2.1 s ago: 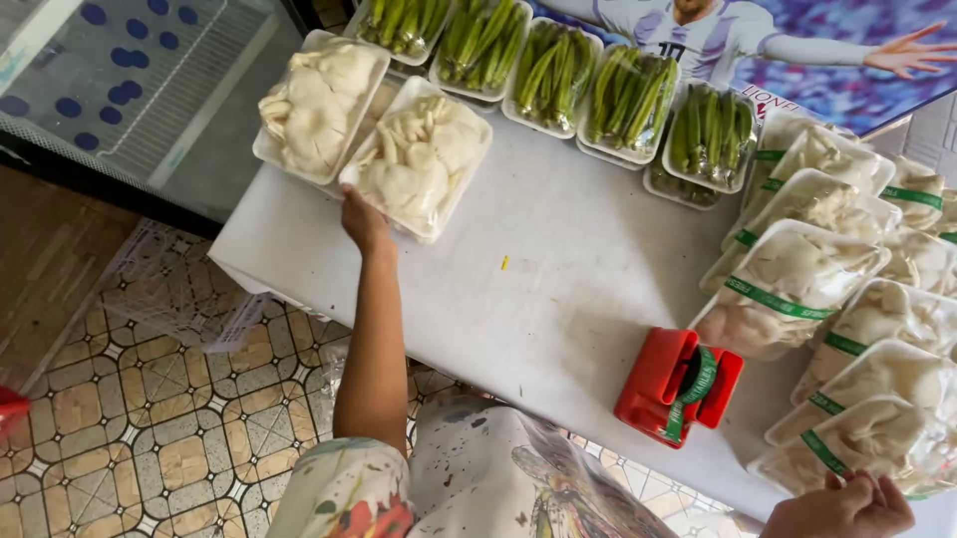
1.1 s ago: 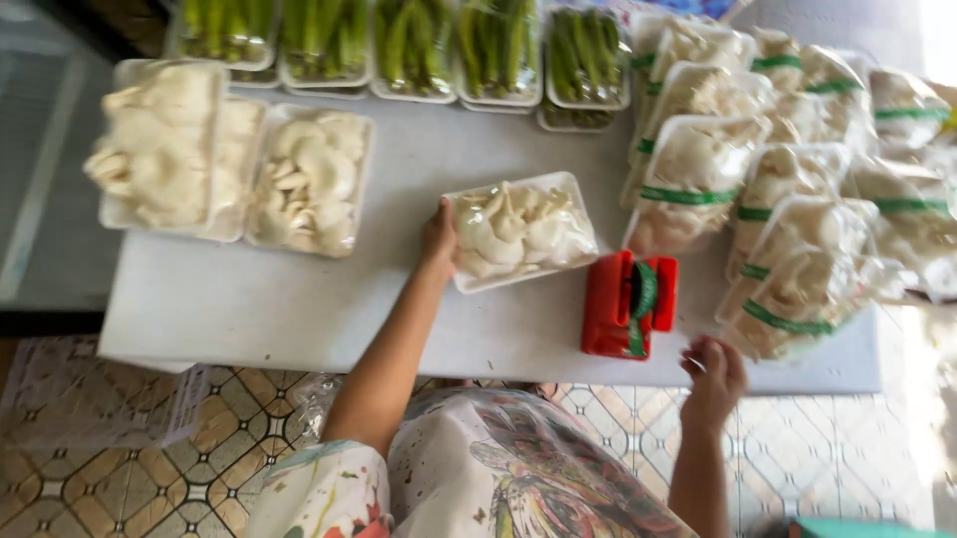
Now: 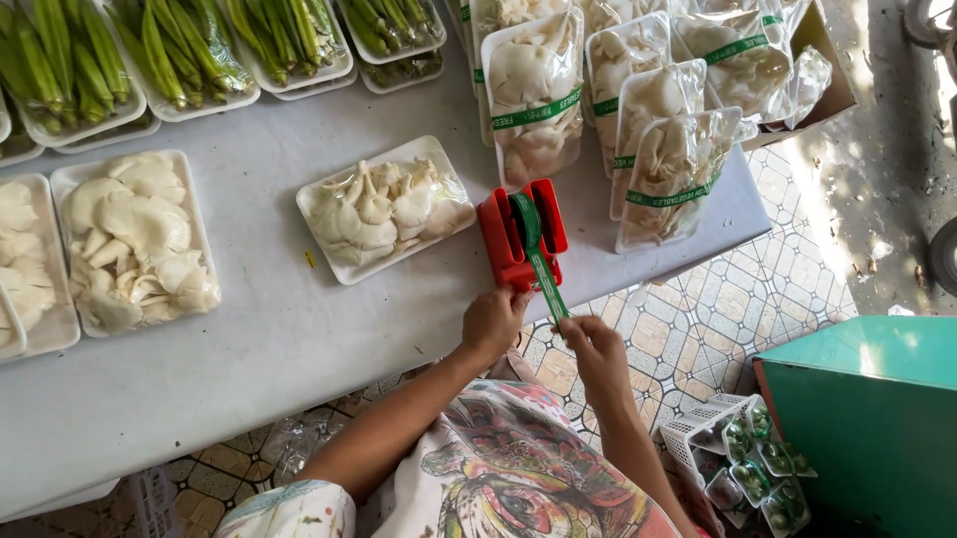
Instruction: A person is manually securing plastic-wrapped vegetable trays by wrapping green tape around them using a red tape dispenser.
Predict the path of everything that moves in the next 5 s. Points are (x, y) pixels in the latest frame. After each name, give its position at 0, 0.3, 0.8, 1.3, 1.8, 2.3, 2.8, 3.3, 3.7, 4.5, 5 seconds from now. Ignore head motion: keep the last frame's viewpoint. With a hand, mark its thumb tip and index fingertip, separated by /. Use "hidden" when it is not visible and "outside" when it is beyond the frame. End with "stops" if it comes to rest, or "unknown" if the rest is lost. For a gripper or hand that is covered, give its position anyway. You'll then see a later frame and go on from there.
wrapped white mushroom tray: (386, 209) (386, 209) (386, 209) (386, 209) (386, 209) (386, 209) (386, 209) (390, 212) (391, 214) (474, 279) (558, 58)
green printed tape strip: (549, 290) (562, 346) (574, 369) (548, 347) (404, 216) (400, 205) (404, 213) (407, 220) (403, 225) (435, 303) (561, 88)
left hand: (530, 291)/(521, 304) (524, 300)/(552, 294) (556, 290)/(560, 293) (516, 294)/(518, 293) (375, 144)/(371, 135) (369, 146)/(373, 142) (372, 158)/(363, 143) (398, 143)/(383, 168) (401, 150)/(389, 183) (469, 174)/(465, 233) (482, 43)/(475, 36)
right hand: (562, 320)/(554, 333) (589, 420)/(578, 431) (601, 442)/(590, 453) (584, 412)/(584, 436) (441, 282)/(439, 298) (435, 264)/(427, 270) (437, 270)/(431, 276) (438, 276)/(434, 285) (439, 281)/(436, 289) (495, 283)/(500, 277) (551, 230)/(546, 229)

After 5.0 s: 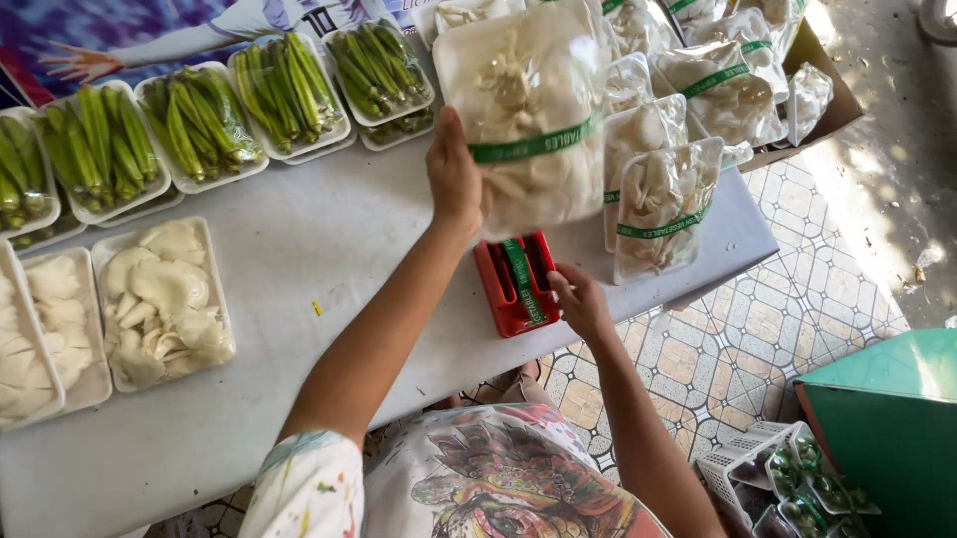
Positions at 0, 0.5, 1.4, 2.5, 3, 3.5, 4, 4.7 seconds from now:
wrapped white mushroom tray: (526, 120) (534, 159) (548, 172) stops
wrapped white mushroom tray: (163, 303) (163, 303) (163, 303) (317, 283) (328, 279) stops
red tape dispenser: (517, 281) (502, 333) (478, 307) (463, 275) (463, 275) (463, 274) stops
green printed tape strip: (532, 145) (539, 181) (531, 199) stops
green printed tape strip: hidden hidden hidden hidden hidden (481, 336) (520, 390) (514, 401)
left hand: (457, 111)/(455, 101) (483, 161)/(495, 158) (390, 207)/(379, 193) (215, 299)/(244, 294) (437, 325)/(433, 308) (479, 329)/(476, 344) (475, 315)/(482, 325) (479, 341)/(479, 346)
right hand: (550, 269)/(547, 268) (525, 318)/(520, 319) (509, 291)/(509, 294) (501, 292)/(500, 293) (478, 299)/(478, 306) (492, 360)/(488, 372) (554, 474)/(547, 480) (555, 460)/(553, 475)

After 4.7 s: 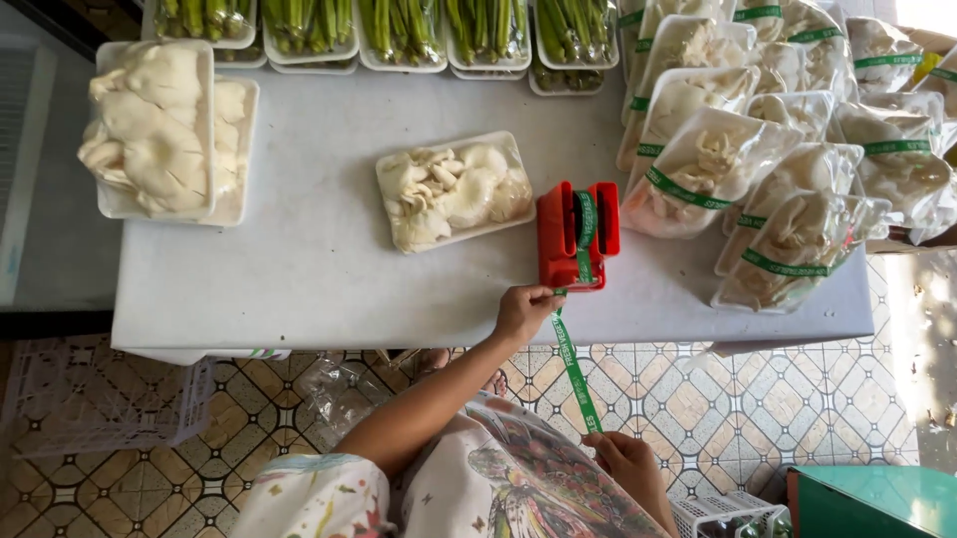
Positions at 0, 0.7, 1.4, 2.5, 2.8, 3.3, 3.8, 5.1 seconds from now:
wrapped white mushroom tray: (455, 191) (455, 191) (455, 191) (470, 196) (496, 226) (657, 277) (701, 233) (700, 238)
wrapped white mushroom tray: (149, 130) (149, 130) (149, 130) (149, 130) (149, 130) (149, 130) (149, 130) (171, 130)
green printed tape strip: (574, 368) (481, 183) (475, 208) (469, 204) (480, 235) (618, 288) (690, 247) (687, 248)
left hand: (564, 301)/(561, 306) (466, 121)/(465, 115) (451, 147)/(441, 133) (482, 113)/(476, 164) (523, 130)/(503, 185) (683, 169)/(656, 216) (678, 179)/(670, 196) (65, 166)/(112, 174)
right hand: (592, 434)/(582, 447) (500, 249)/(493, 257) (495, 272)/(487, 278) (499, 273)/(494, 277) (559, 261)/(546, 259) (700, 298)/(670, 276) (725, 288)/(702, 285) (694, 291)/(684, 284)

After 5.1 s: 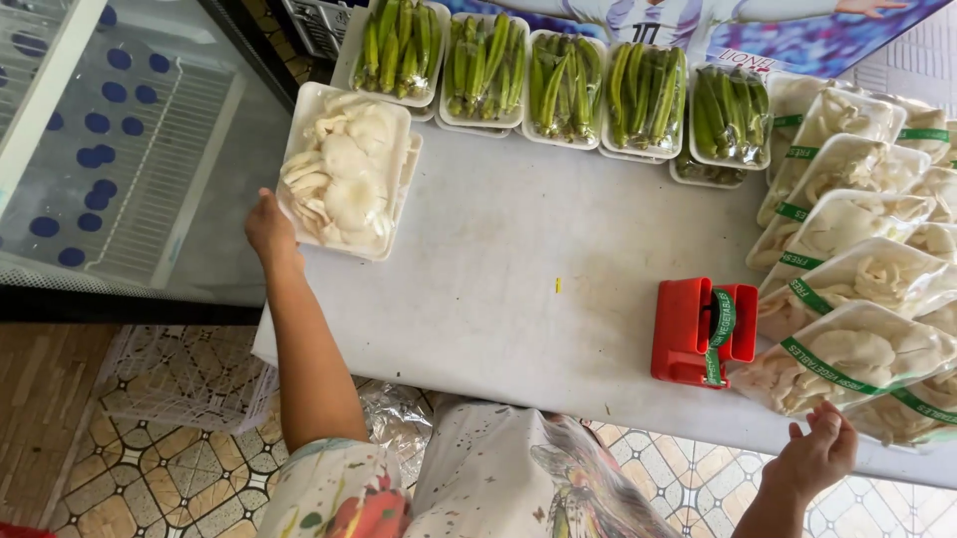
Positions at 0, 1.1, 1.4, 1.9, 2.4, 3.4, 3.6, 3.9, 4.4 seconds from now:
wrapped white mushroom tray: (342, 169) (594, 276) stops
red tape dispenser: (703, 332) (703, 332) (703, 332) (703, 328) (706, 325) (720, 322) stops
green printed tape strip: hidden hidden hidden (759, 382) (718, 467) (636, 284) (624, 276) (619, 281) (612, 281)
left hand: (259, 192)/(287, 201) (576, 199)/(571, 214) (629, 271)/(631, 269) (699, 387)/(681, 385) (716, 383)/(717, 389) (622, 218)/(623, 210) (614, 216)/(613, 215) (606, 228)/(607, 229) (612, 222)/(607, 229)
right hand: (834, 418)/(821, 407) (712, 361)/(700, 374) (708, 360)/(700, 368) (729, 402)/(722, 409) outside (609, 352)/(600, 354) (602, 341)/(594, 339) (597, 346)/(588, 344) (591, 349)/(583, 347)

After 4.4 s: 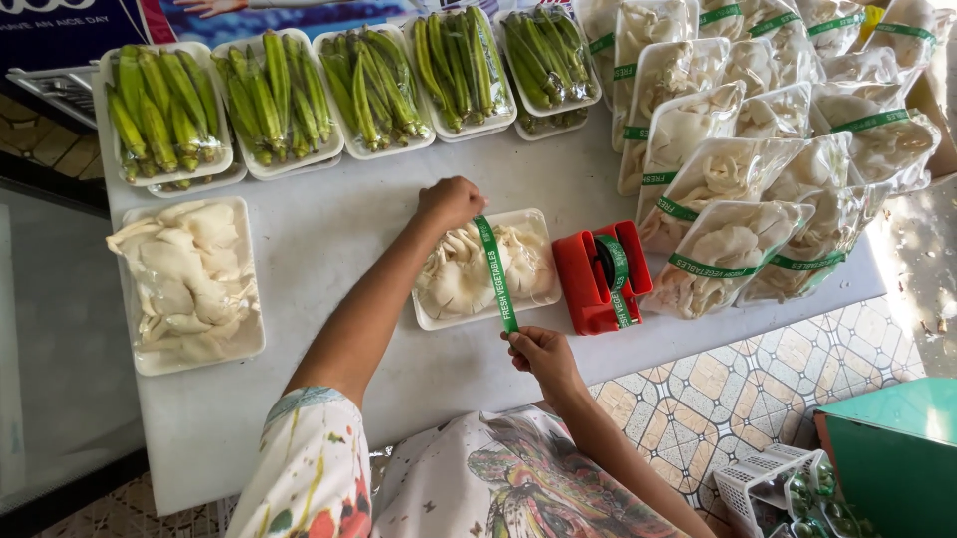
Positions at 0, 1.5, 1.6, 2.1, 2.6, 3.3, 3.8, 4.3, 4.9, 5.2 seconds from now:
wrapped white mushroom tray: (484, 269) (556, 336) (569, 343) (741, 303) outside (872, 225) (882, 226) stops
wrapped white mushroom tray: (190, 285) (190, 285) (190, 285) (190, 285) (190, 285) (190, 285) (190, 285) (190, 285) (194, 266) (228, 281)
green printed tape strip: (496, 273) (521, 347) (532, 356) (732, 327) (934, 303) (864, 249) (879, 240) stops
left hand: (483, 202)/(483, 210) (589, 254)/(582, 295) (618, 261)/(607, 306) (736, 259)/(735, 265) outside (919, 180)/(892, 187) (926, 170)/(897, 188) (236, 374)/(223, 374) (121, 343)/(153, 313) (143, 376)/(159, 352)
right hand: (511, 336)/(504, 337) (575, 352)/(565, 344) (603, 351)/(591, 340) (754, 393)/(732, 367) (955, 336)/(938, 323) (896, 252)/(870, 261) (944, 272)/(922, 273) (817, 256)/(817, 249) (788, 312)/(782, 306) (817, 354)/(816, 346)

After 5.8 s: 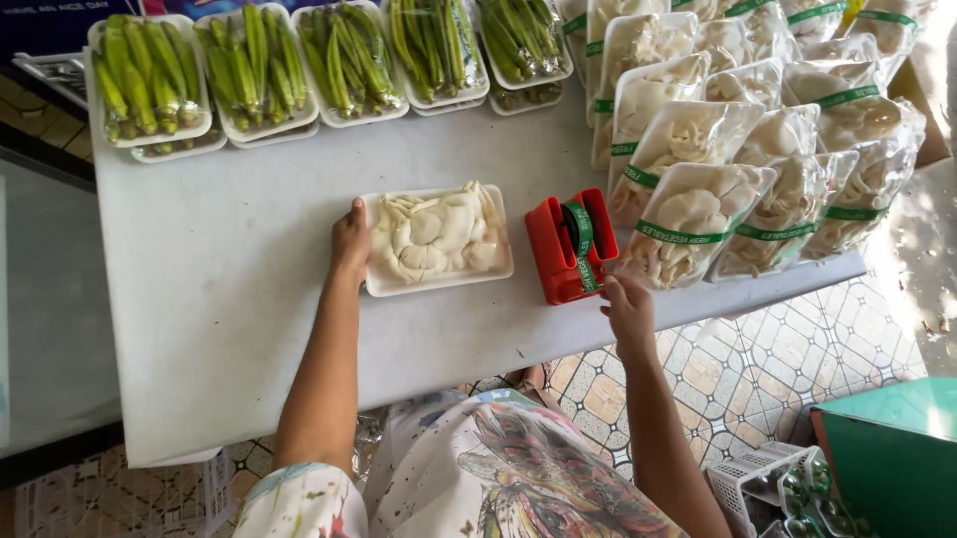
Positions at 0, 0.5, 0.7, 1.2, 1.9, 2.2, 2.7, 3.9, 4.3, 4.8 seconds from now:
wrapped white mushroom tray: (435, 238) (434, 234) (434, 234) (434, 234) (434, 234) (434, 234) (434, 234) (434, 234) (439, 252) (447, 257)
green printed tape strip: hidden hidden hidden (604, 338) (616, 375) (615, 378) (469, 233) (447, 252) (449, 267) (453, 273)
left hand: (358, 198)/(367, 208) (564, 308)/(563, 281) (586, 295)/(581, 278) (576, 303)/(591, 305) (601, 295)/(601, 295) (605, 311)/(595, 320) (453, 161)/(448, 155) (452, 175)/(441, 192) (454, 193)/(438, 209) (453, 200)/(441, 225)
right hand: (608, 277)/(604, 273) (585, 267)/(590, 271) (591, 264)/(589, 271) (626, 409)/(620, 418) (636, 452)/(631, 460) (639, 452)/(628, 463) (489, 315)/(486, 320) (459, 312)/(454, 314) (465, 326)/(461, 328) (475, 334)/(471, 335)

